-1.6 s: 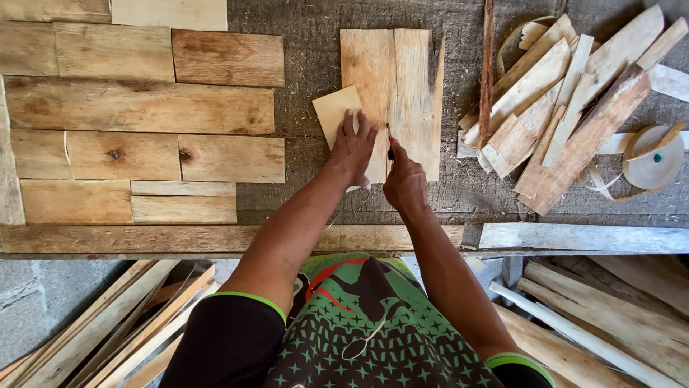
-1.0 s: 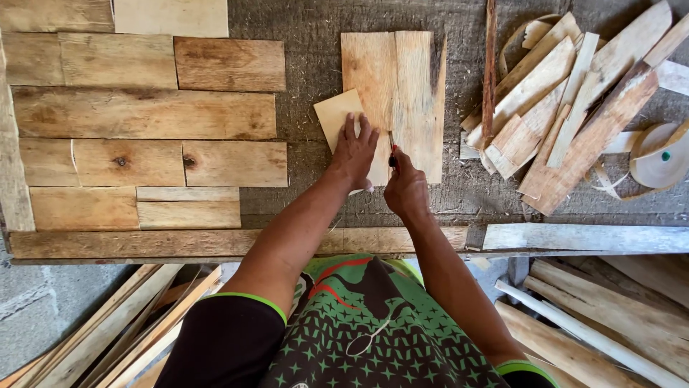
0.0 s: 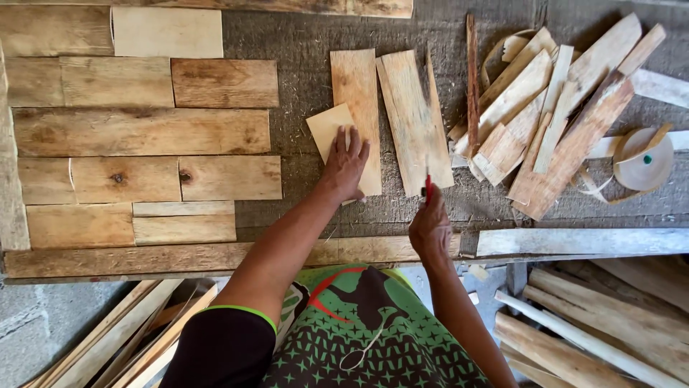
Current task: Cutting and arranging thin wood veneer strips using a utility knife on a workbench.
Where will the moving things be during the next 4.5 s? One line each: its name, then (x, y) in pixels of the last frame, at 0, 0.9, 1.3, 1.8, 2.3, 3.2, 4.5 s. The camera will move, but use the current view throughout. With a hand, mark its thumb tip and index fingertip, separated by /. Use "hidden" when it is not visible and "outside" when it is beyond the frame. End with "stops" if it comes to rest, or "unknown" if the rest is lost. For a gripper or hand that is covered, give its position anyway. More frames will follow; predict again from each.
red utility knife: (427, 185) (398, 148) (429, 156) (428, 154) (433, 149) (466, 164) (468, 176)
small pale rectangular wood template: (336, 147) (350, 148) (349, 153) (317, 163) (320, 169) (379, 167) (385, 196)
golden veneer strip: (357, 110) (363, 103) (355, 102) (311, 110) (320, 115) (380, 124) (436, 129)
pale veneer piece with dark streak: (413, 121) (530, 111) stops
left hand: (361, 203)/(366, 137) (349, 170)/(333, 171) (344, 179)/(342, 181) (319, 191)/(317, 195) (322, 196)/(321, 197) (381, 192)/(377, 191) (339, 192)/(338, 185)
right hand: (428, 204)/(436, 183) (385, 167)/(392, 166) (415, 179)/(442, 172) (414, 182)/(449, 171) (423, 174)/(462, 160) (451, 177)/(452, 182) (453, 185)/(459, 185)

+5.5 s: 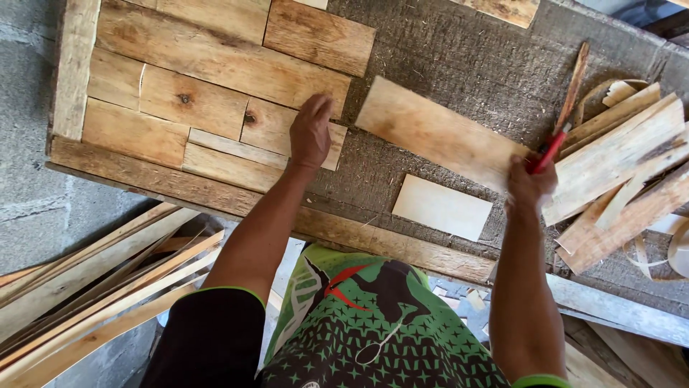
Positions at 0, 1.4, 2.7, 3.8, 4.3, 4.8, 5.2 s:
red utility knife: (551, 149) (500, 104) (505, 107) (508, 117) (515, 124) (537, 228) (565, 230)
golden veneer strip: (441, 135) (416, 114) (413, 111) (416, 113) (417, 121) stops
left hand: (323, 114)/(329, 97) (330, 108)/(341, 97) (328, 91)/(344, 83) (321, 93)/(320, 72) (328, 107)/(322, 77) (383, 172)/(378, 162) (423, 216)/(411, 192)
right hand: (515, 156)/(530, 156) (481, 124)/(493, 121) (483, 124)/(496, 121) (489, 131)/(498, 128) (494, 138)/(502, 135) (524, 221)/(523, 234) (546, 230)/(560, 231)

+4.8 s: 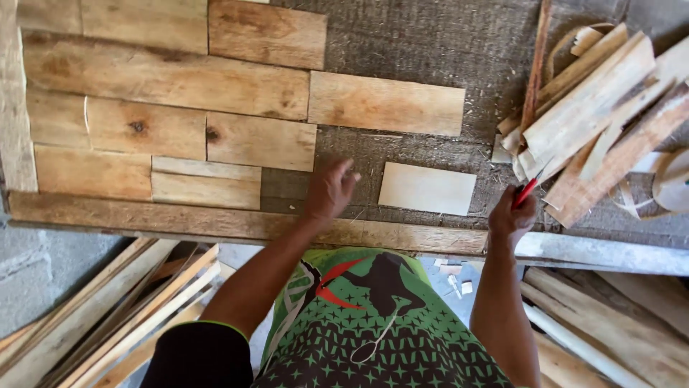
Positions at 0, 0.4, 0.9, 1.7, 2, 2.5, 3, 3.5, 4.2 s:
red utility knife: (526, 191) (557, 187) (550, 147) (600, 176) (591, 175) (631, 178) (609, 185) (459, 211) (461, 186)
small pale rectangular wood template: (427, 189) (427, 189) (437, 191) (474, 187) (484, 187) (502, 189) (602, 220) stops
pale veneer piece with dark streak: (589, 102) (589, 102) (605, 97) (636, 108) stops
long reddish-brown veneer strip: (621, 154) (621, 154) (621, 154) (621, 154) (620, 145) (627, 143) (587, 131) (463, 167) (466, 167)
left hand: (357, 172)/(351, 162) (408, 205)/(391, 184) (407, 202)/(388, 191) (428, 200)/(411, 190) (429, 196)/(414, 185) (433, 196)/(420, 189) (523, 202)/(507, 185) (441, 214)/(445, 199) (462, 206)/(460, 201)
right hand: (512, 187)/(514, 200) (538, 191)/(552, 188) (541, 161)/(565, 139) (577, 183)/(608, 189) (562, 186)/(611, 186) (612, 183)/(612, 183) (582, 196)/(582, 194) (482, 207)/(481, 217) (520, 224)/(518, 216)

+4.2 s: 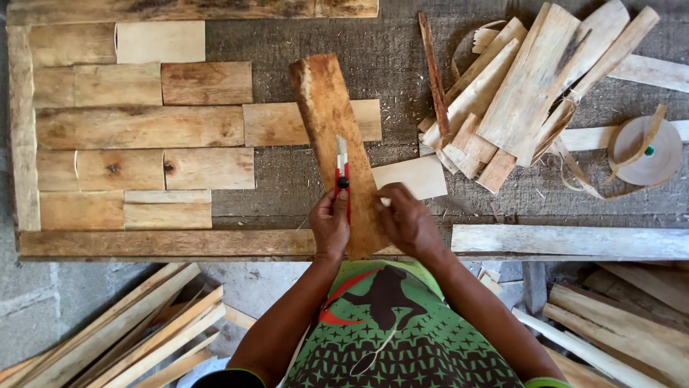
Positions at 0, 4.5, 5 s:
red utility knife: (342, 175) (261, 220) (216, 259)
long reddish-brown veneer strip: (339, 154) (249, 200) (198, 243)
roll of brown paper tape: (646, 151) (152, 51) (139, 110)
left hand: (342, 194)/(345, 192) (266, 235)/(268, 230) (221, 271)/(222, 265)
right hand: (379, 206)/(377, 197) (199, 51)/(188, 18) (196, 133)/(165, 108)

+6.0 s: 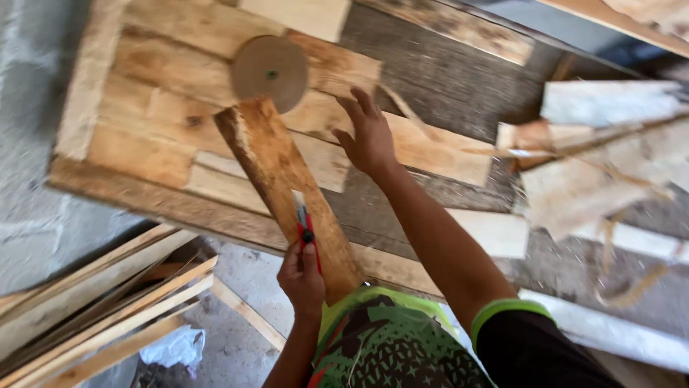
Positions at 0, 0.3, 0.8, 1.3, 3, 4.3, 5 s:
red utility knife: (306, 228) (330, 214) (351, 228) (347, 235) (255, 247) (254, 254) (256, 267)
golden veneer strip: (431, 149) (431, 149) (431, 149) (431, 149) (431, 149) (398, 139) (394, 146)
long reddish-brown veneer strip: (287, 196) (316, 174) (345, 191) (335, 201) (227, 219) (224, 225) (232, 246)
left hand: (310, 244)/(309, 235) (335, 231)/(334, 223) (357, 243)/(354, 235) (353, 250)/(348, 241) (263, 259)/(265, 250) (268, 267)/(267, 258) (269, 279)/(270, 272)
right hand: (337, 133)/(341, 97) (562, 190)/(575, 180) (603, 188)/(625, 167) (543, 221)/(563, 217) unknown

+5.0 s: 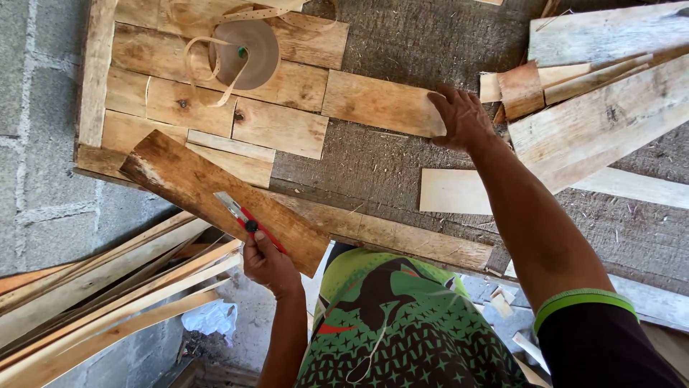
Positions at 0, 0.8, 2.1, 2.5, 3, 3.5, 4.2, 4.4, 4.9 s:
red utility knife: (248, 222) (252, 219) (176, 216) (187, 205) (330, 190) (502, 177) (579, 155) (567, 146) (537, 138)
small pale rectangular wood template: (454, 191) (454, 191) (454, 191) (454, 191) (501, 189) (616, 213) (658, 247) (652, 244) (648, 218)
golden veneer strip: (385, 105) (394, 104) (414, 97) stops
long reddish-brown veneer strip: (224, 202) (225, 191) (130, 186) (152, 176) (322, 146) (522, 145) (594, 152) stops
left hand: (258, 233)/(262, 229) (262, 229)/(264, 224) (186, 228)/(196, 222) (198, 217)/(206, 212) (336, 207)/(334, 200) (500, 195)/(494, 196) (570, 161)/(549, 159) (560, 157)/(540, 158) (533, 149)/(522, 161)
right hand: (429, 143)/(431, 92) (441, 141)/(443, 122) (423, 133)/(423, 131) (420, 154)/(418, 151) (455, 210)/(462, 159) (526, 223)/(550, 173) (600, 251)/(656, 216) (601, 244)/(659, 217) (606, 204)/(624, 200)

